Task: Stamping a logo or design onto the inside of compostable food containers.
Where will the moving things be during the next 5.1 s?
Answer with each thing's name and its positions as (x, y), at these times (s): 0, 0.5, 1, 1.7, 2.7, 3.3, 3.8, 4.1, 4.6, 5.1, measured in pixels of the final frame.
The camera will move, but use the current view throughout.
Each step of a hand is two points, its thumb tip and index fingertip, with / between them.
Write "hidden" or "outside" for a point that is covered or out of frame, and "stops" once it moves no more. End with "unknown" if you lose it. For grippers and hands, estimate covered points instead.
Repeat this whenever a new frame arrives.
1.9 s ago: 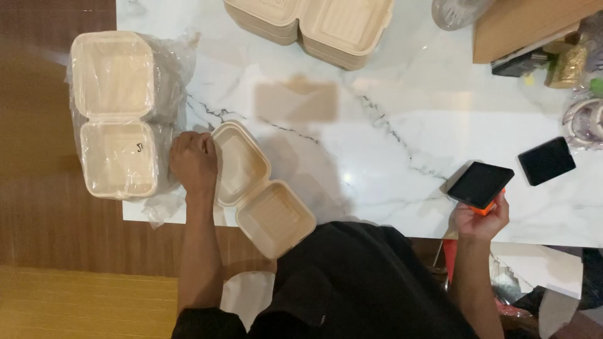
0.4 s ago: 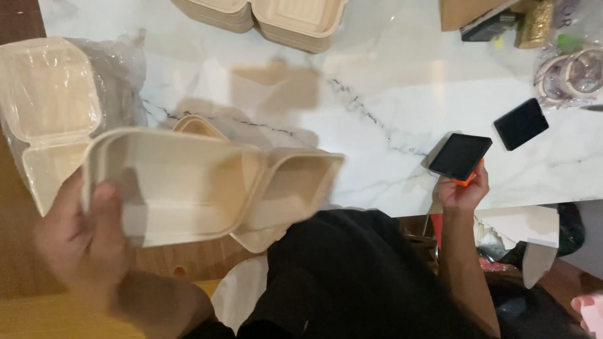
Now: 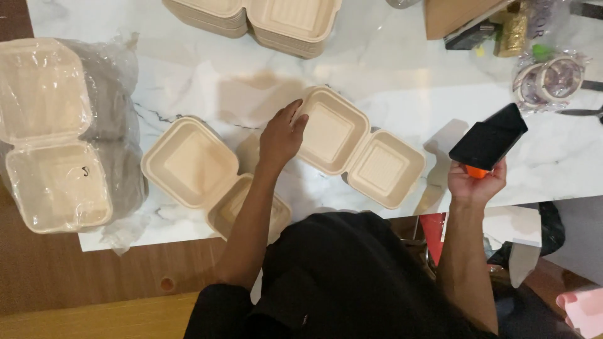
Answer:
black stamp with orange handle: (479, 151) (341, 143) (332, 144) (323, 140) (337, 142) (339, 140) (341, 137) (330, 144) (324, 147) (326, 152)
beige clamshell food container: (356, 151) (355, 171) (358, 170) (363, 169) (368, 170) (377, 167) (382, 169) (375, 177) stops
left hand: (306, 116)/(300, 103) (313, 127)/(314, 116) (316, 139)/(314, 119) (314, 142)/(317, 123) (322, 157)/(315, 116) (317, 153)/(312, 121) (318, 164)/(324, 139) (309, 172)/(313, 151) (316, 174)/(320, 150) (315, 162)/(312, 144)
right hand: (504, 152)/(492, 140) (336, 154)/(340, 127) (326, 152)/(328, 129) (314, 139)/(314, 108) (330, 126)/(335, 93) (322, 141)/(328, 100) (326, 146)/(333, 102) (324, 144)/(320, 106) (325, 155)/(312, 115) (321, 156)/(317, 114)

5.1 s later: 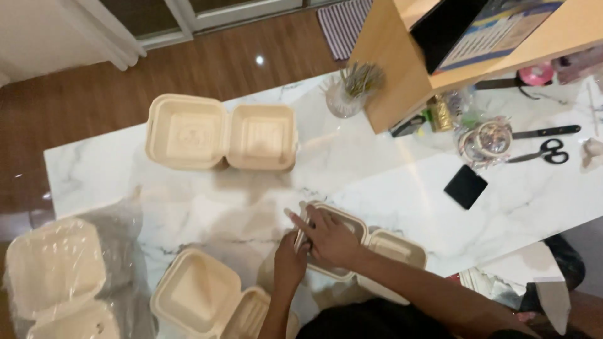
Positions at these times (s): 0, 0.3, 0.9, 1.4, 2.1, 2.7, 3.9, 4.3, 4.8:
black stamp with orange handle: (311, 241) (329, 228) (423, 218) (420, 221) (421, 223) (417, 219) (421, 226) stops
beige clamshell food container: (363, 250) (353, 257) (208, 152) (209, 173) stops
beige clamshell food container: (226, 311) (226, 311) (226, 311) (226, 311) (226, 311) (221, 307) (224, 326) (224, 327) (226, 322)
left hand: (306, 248)/(300, 232) (292, 248)/(289, 244) (128, 147)/(123, 139) (145, 212)/(128, 196) (131, 169)/(135, 149) (146, 277)/(143, 270) outside/(143, 301) (180, 338)/(181, 334) outside
right hand: (308, 245)/(292, 212) (329, 231)/(326, 190) (439, 210)/(429, 207) (438, 213)/(426, 209) (441, 217)/(426, 214) (438, 216)/(423, 210) (441, 223)/(425, 216) stops

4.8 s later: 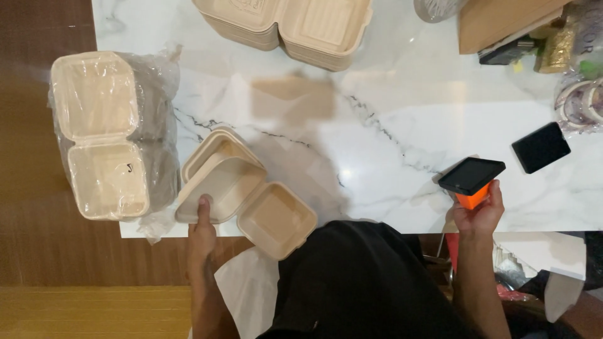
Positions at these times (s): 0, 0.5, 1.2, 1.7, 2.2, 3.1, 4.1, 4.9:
black stamp with orange handle: (472, 181) (493, 176) (373, 144) (354, 137) (354, 135) (340, 132) (336, 139) (379, 119)
beige clamshell food container: (249, 202) (249, 156) (372, 170) (371, 170) (369, 169) (370, 174) (366, 171) (373, 166)
left hand: (201, 200)/(207, 204) (208, 164)/(213, 162) (327, 126)/(318, 123) (332, 126)/(334, 125) (334, 131)/(331, 123) (332, 137)/(332, 132) (330, 142)/(330, 131) (331, 144)/(331, 158)
right hand: (497, 183)/(483, 173) (510, 174)/(504, 170) (370, 151)/(376, 120) (352, 144)/(356, 117) (350, 134)/(353, 111) (332, 135)/(339, 97) (342, 142)/(330, 104) (385, 112)/(424, 58)

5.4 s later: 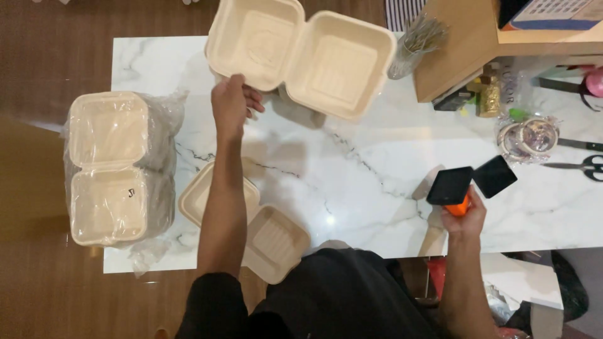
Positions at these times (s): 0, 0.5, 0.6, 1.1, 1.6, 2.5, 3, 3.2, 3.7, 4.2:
black stamp with orange handle: (451, 191) (439, 191) (438, 192) (439, 188) (438, 189) (438, 196) (440, 192) (450, 187) (373, 155) (349, 160)
beige clamshell food container: (298, 53) (273, 57) (277, 51) stops
beige clamshell food container: (249, 220) (249, 220) (249, 220) (249, 220) (247, 218) (242, 232) (296, 185) (351, 176) (365, 184) (371, 187)
left hand: (240, 77)/(251, 88) (235, 68)/(243, 85) (235, 89)/(239, 98) (186, 178)/(186, 175) (189, 183)/(191, 187) (200, 232)/(203, 238) (276, 174)/(274, 178) (328, 167)/(322, 171) (325, 147)/(325, 134) (325, 149)/(327, 142)
right hand: (473, 187)/(466, 183) (461, 186)/(453, 185) (459, 188)/(453, 186) (458, 187)/(449, 181) (458, 188)/(447, 181) (458, 194)/(447, 188) (463, 190)/(452, 185) (472, 185)/(456, 181) (371, 162)/(384, 131) (345, 168)/(352, 143)

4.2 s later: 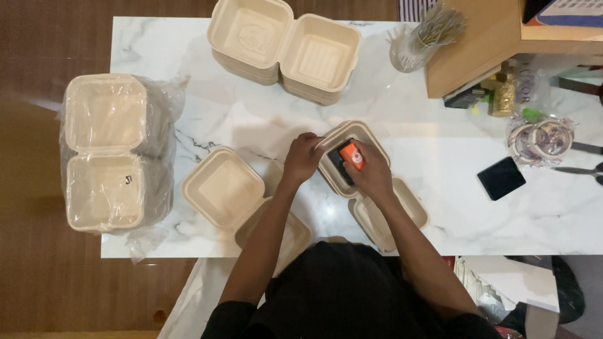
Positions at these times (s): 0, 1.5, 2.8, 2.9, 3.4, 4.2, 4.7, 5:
black stamp with orange handle: (349, 158) (350, 157) (333, 165) (331, 166) (328, 169) (329, 168) (327, 158) (335, 159)
left hand: (325, 146)/(327, 139) (330, 166)/(323, 138) (327, 163)/(323, 163) (327, 163)/(324, 163) (325, 164)/(323, 159) (324, 166)/(321, 161) (322, 160)/(304, 146) (321, 177)/(308, 176)
right hand: (344, 167)/(353, 141) (389, 161)/(394, 152) (320, 157)/(335, 120) (321, 159)/(329, 123) (330, 161)/(324, 126) (332, 166)/(324, 125) (331, 161)/(328, 122) (332, 156)/(327, 115)

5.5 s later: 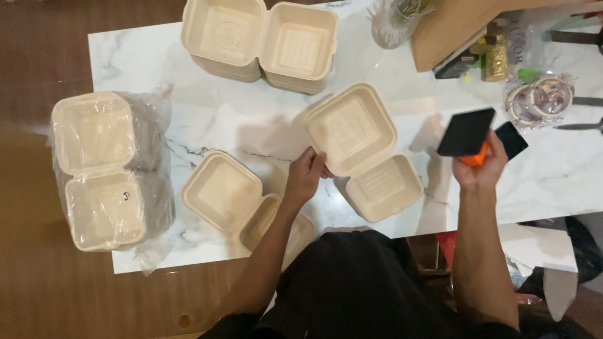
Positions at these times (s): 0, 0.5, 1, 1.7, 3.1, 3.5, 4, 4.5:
black stamp with orange handle: (467, 138) (455, 170) (459, 171) (457, 171) (455, 175) (454, 172) (460, 169) (367, 140)
beige clamshell food container: (366, 158) (270, 30) (265, 41) stops
beige clamshell food container: (248, 211) (248, 211) (248, 211) (252, 210) (249, 220) (233, 199) (367, 170) (368, 172)
left hand: (324, 156)/(328, 160) (221, 55)/(234, 61) (213, 77)/(219, 81) (191, 174)/(190, 172) (205, 221)/(211, 220) (195, 201)/(194, 200) (330, 150)/(317, 154) (317, 125)/(322, 131)
right hand: (491, 132)/(482, 123) (479, 167)/(468, 160) (482, 169)/(472, 164) (477, 167)/(467, 160) (475, 170)/(467, 165) (475, 167)/(466, 160) (483, 164)/(474, 158) (367, 149)/(373, 114)

